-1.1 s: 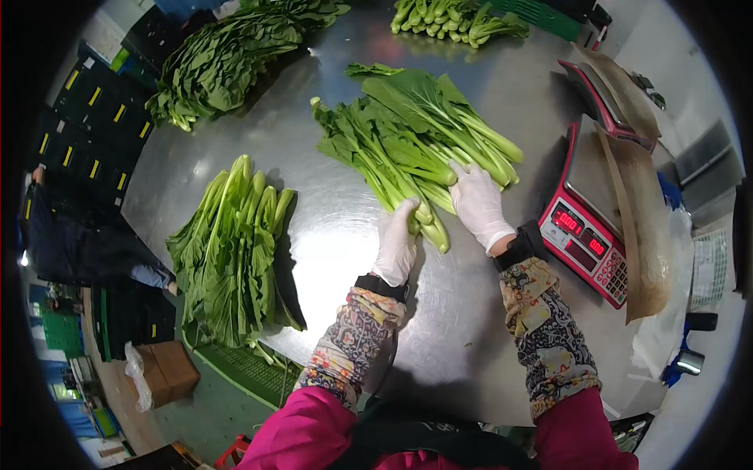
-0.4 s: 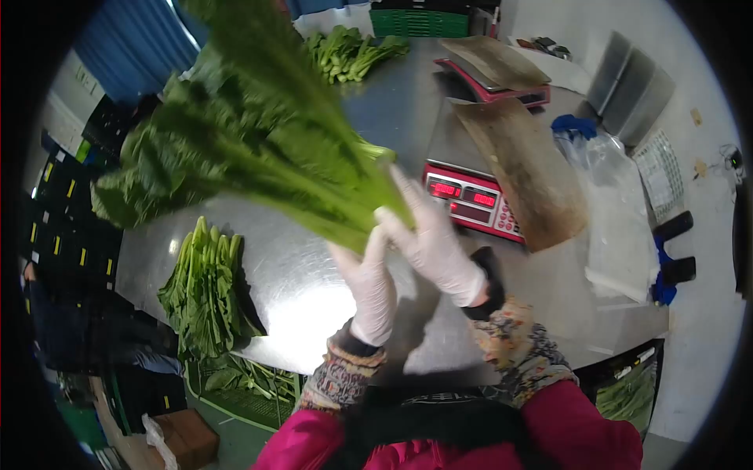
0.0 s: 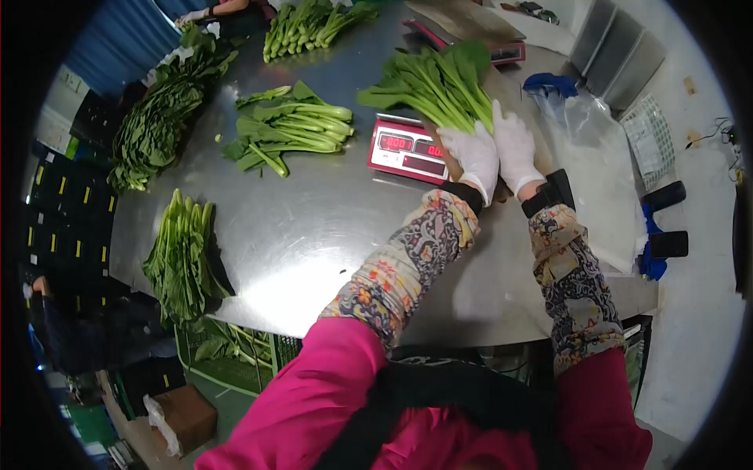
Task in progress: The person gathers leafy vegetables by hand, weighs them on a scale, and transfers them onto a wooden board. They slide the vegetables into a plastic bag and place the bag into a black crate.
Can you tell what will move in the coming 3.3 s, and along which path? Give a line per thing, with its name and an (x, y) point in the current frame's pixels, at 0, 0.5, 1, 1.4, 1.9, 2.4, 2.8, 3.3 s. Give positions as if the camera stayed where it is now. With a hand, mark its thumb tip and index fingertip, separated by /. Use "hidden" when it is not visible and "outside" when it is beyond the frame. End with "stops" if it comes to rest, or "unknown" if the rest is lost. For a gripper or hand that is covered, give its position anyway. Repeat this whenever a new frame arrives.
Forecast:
bunch of leafy greens: (441, 92) (449, 109) (423, 125) (378, 240) (362, 278) (552, 371) (541, 392) (550, 334)
thin brown board: (500, 117) (500, 117) (430, 185) (346, 286) (344, 285) (554, 341) (543, 364) (546, 306)
clear plastic bag: hidden hidden hidden hidden hidden (536, 270) (558, 269) (570, 324)
left hand: (480, 121)/(445, 124) (380, 123)/(393, 131) (393, 108)/(394, 106) (347, 230)/(344, 202) (359, 272)/(374, 254) (533, 291)/(545, 274) (560, 283)/(559, 279) (554, 395)/(563, 392)
right hand: (489, 127)/(498, 103) (514, 82)/(517, 81) (461, 136)/(457, 128) (418, 293)/(432, 256) (412, 283)/(399, 257) (523, 439)/(534, 432) (512, 455)/(525, 449) (528, 407)/(538, 400)

